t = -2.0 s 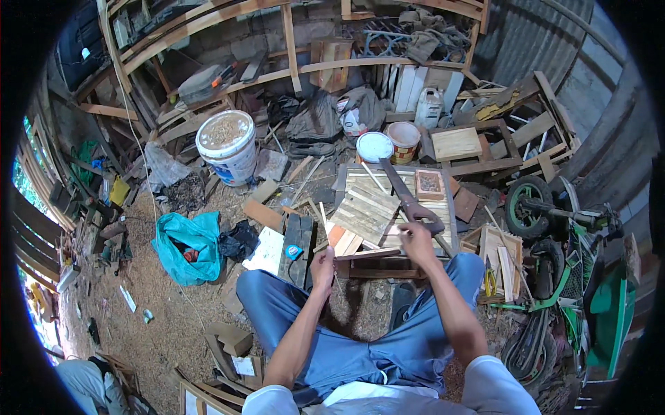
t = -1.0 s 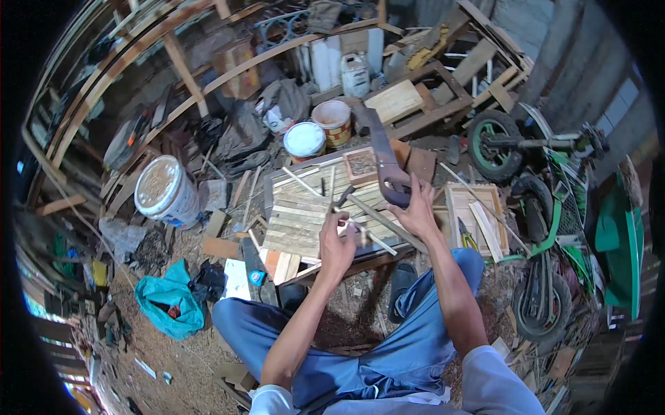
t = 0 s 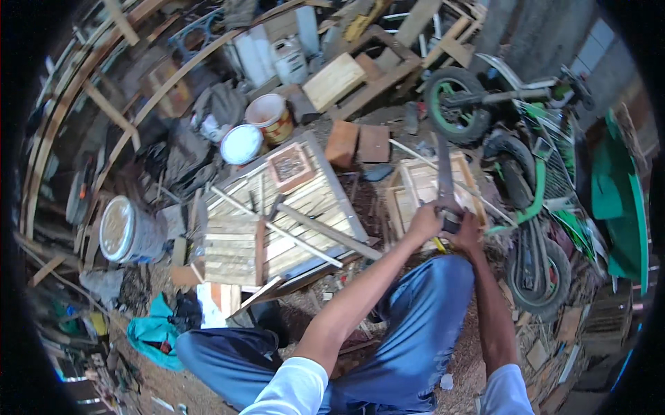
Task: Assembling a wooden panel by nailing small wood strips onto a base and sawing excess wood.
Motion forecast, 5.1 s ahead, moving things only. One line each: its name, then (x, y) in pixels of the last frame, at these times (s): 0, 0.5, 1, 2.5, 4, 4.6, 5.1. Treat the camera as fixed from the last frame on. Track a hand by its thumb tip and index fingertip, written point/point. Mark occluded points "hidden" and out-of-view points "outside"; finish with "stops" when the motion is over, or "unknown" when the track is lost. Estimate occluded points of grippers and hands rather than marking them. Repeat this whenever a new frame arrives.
wooden-handled hammer: (322, 228) (340, 235) (296, 197) (296, 151) (296, 156) (300, 160) (280, 186)
left hand: (443, 209)/(444, 201) (294, 206)/(290, 198) (260, 206)/(258, 198) (288, 167)/(285, 168) (282, 165)/(285, 164) (266, 157)/(274, 158) (244, 192)/(247, 187)
right hand: (437, 230)/(463, 203) (326, 209)/(324, 200) (306, 206)/(308, 192) (299, 160)/(306, 143) (294, 169)/(298, 153) (288, 160)/(296, 144) (259, 187)/(265, 172)

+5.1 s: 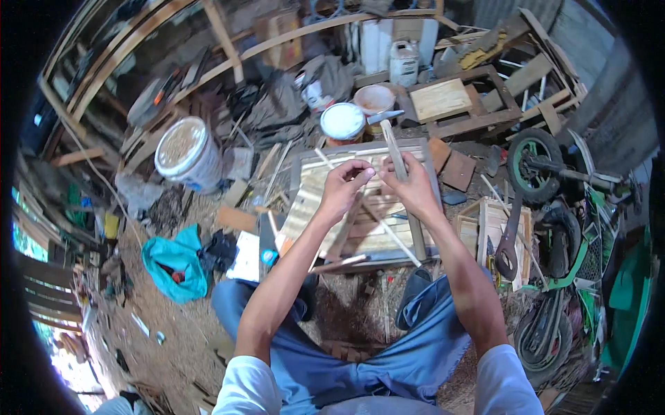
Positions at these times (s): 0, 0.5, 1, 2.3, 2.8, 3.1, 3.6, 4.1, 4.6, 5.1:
wooden-handled hammer: (402, 176) (353, 267) (344, 251) (323, 249) (336, 244) (347, 242) (338, 247) (322, 242) (309, 251) (311, 246)
slatted wooden panel with edge strips: (310, 224) (310, 224) (317, 222) (312, 224) (314, 224) (316, 218) (322, 218) (320, 218) (320, 218) (325, 216)
left hand: (367, 168)/(368, 165) (293, 253)/(293, 250) (310, 251)/(308, 245) (288, 271)/(287, 268) (280, 264)/(279, 260) (286, 260)/(286, 255) (277, 244)/(278, 242) (283, 249)/(283, 244) (279, 248)/(282, 245) (294, 253)/(293, 248)
right hand: (380, 170)/(386, 159) (337, 268)/(346, 252) (337, 253)/(340, 242) (323, 262)/(329, 246) (341, 253)/(342, 241) (346, 256)/(348, 241) (336, 261)/(339, 244) (325, 253)/(325, 239) (322, 260)/(315, 247) (321, 258)/(317, 245)

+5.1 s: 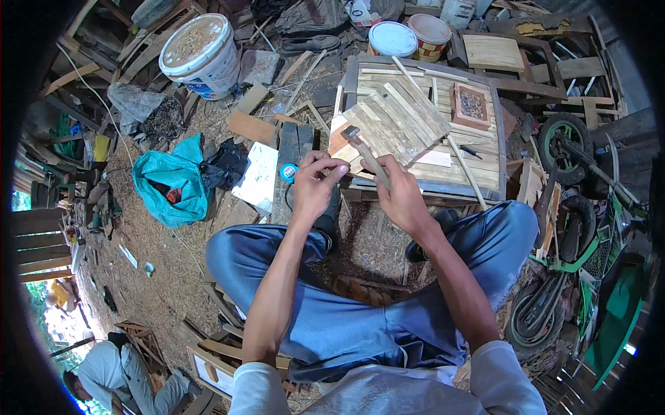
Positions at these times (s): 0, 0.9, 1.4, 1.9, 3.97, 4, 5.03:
wooden-handled hammer: (370, 161) (370, 162) (369, 163) (369, 163) (376, 189) stops
right hand: (380, 178)/(379, 161) (380, 180)/(378, 161) (379, 179)/(378, 160) (380, 178)/(378, 161) (380, 201)/(386, 188) stops

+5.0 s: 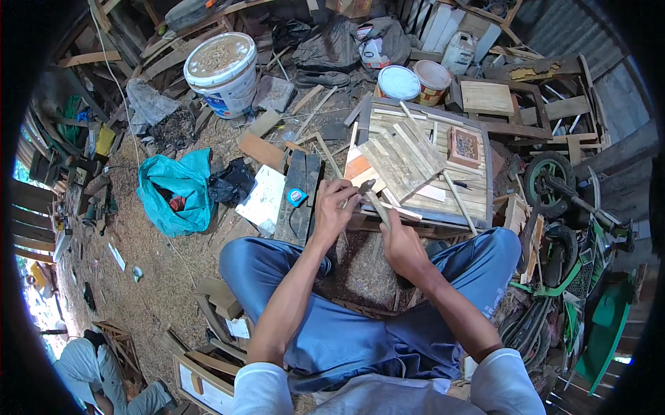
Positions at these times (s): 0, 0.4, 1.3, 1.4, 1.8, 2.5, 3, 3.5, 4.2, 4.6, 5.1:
wooden-handled hammer: (382, 213) (386, 210) (383, 213) (383, 214) (392, 209) (389, 212) (392, 217) (392, 219) (395, 222) stops

